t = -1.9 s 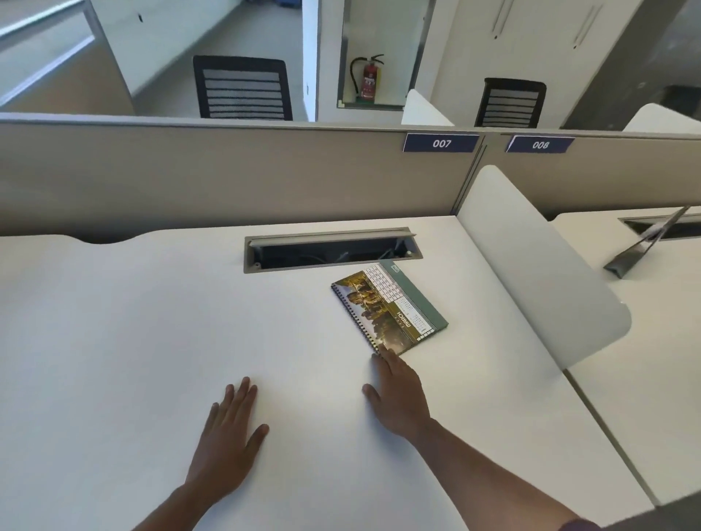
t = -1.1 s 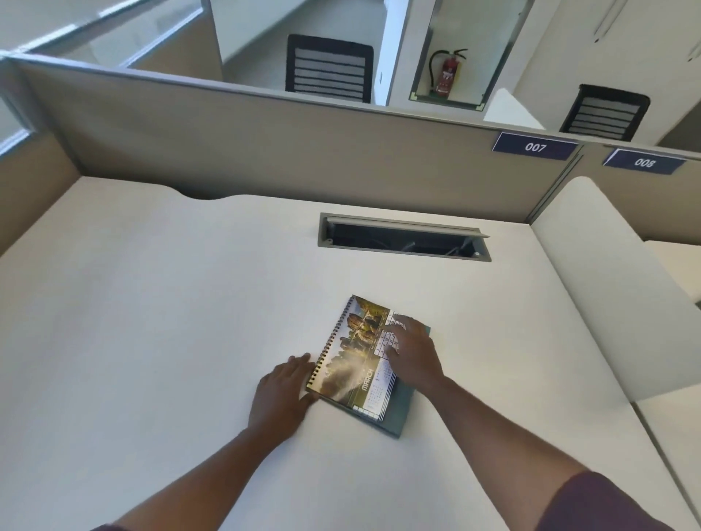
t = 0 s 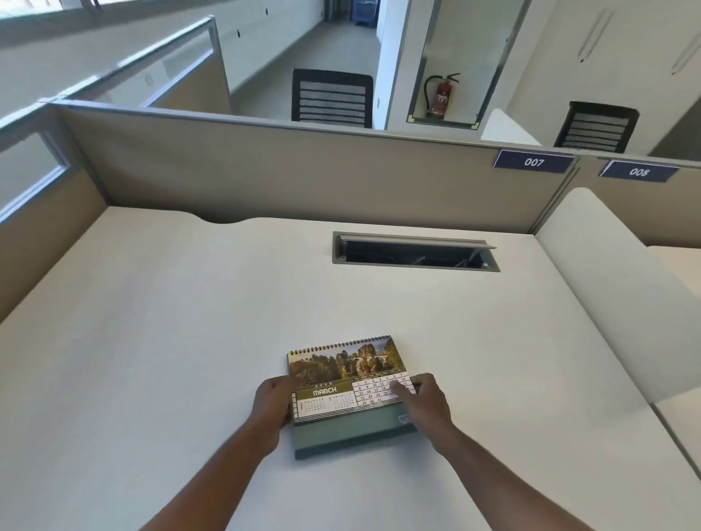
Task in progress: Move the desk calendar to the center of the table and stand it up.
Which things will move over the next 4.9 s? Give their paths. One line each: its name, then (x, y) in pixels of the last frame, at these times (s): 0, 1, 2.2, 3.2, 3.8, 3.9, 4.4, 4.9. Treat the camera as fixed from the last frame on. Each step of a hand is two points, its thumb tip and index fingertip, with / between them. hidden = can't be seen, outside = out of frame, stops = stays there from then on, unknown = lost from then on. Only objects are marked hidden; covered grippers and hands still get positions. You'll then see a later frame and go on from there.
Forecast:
spiral-bound desk calendar: (350, 394) (352, 384) (350, 360) (345, 365) (317, 332) (307, 315) (285, 258) (280, 232)
left hand: (298, 379)/(300, 383) (306, 370)/(306, 362) (298, 377)/(293, 361) (271, 375)/(288, 365) (247, 328)/(261, 328) (239, 316)/(253, 314) (226, 266)/(240, 259) (228, 240)/(236, 232)
right hand: (393, 381)/(408, 384) (399, 364)/(397, 359) (394, 378)/(402, 355) (415, 388)/(397, 375) (375, 340)/(364, 333) (365, 329)/(355, 321) (338, 271)/(330, 265) (326, 244)/(320, 239)

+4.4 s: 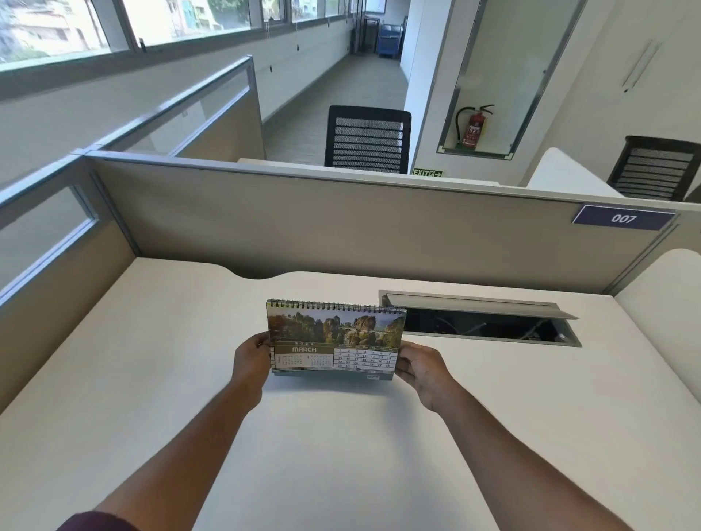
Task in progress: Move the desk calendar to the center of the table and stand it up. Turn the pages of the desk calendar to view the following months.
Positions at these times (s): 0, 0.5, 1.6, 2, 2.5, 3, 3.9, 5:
spiral-bound desk calendar: (334, 340) (325, 301) stops
left hand: (263, 345)/(280, 336) (264, 307)/(274, 297) (252, 318)/(263, 314) (269, 323)/(268, 316) (276, 322)/(273, 323) (260, 315)/(272, 311) (277, 286)/(274, 263) (266, 314)/(266, 316)
right hand: (395, 353)/(385, 346) (377, 313)/(370, 308) (379, 343)/(378, 336) (341, 389)/(351, 358) stops

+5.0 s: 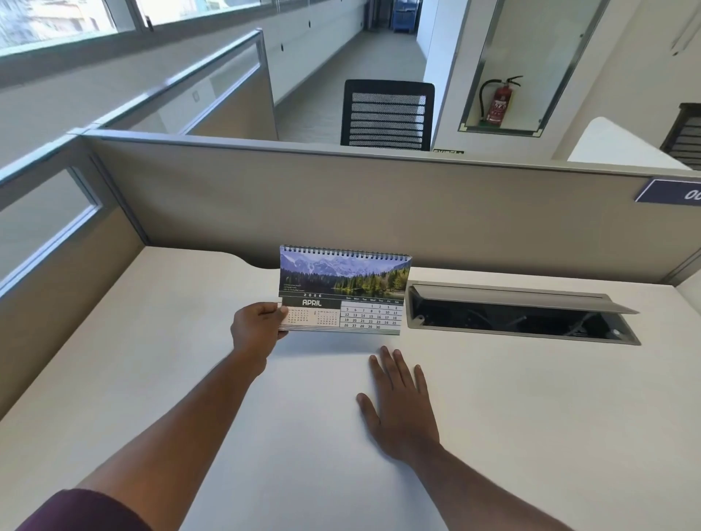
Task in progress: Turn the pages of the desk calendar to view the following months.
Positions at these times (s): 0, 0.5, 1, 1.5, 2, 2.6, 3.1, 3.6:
left hand: (281, 310)/(281, 311) (267, 294)/(280, 303) (299, 261)/(319, 228) (287, 279)/(306, 241) (286, 311)/(287, 304) (283, 313)/(285, 311) (248, 233)/(297, 245) (324, 264)/(334, 246)

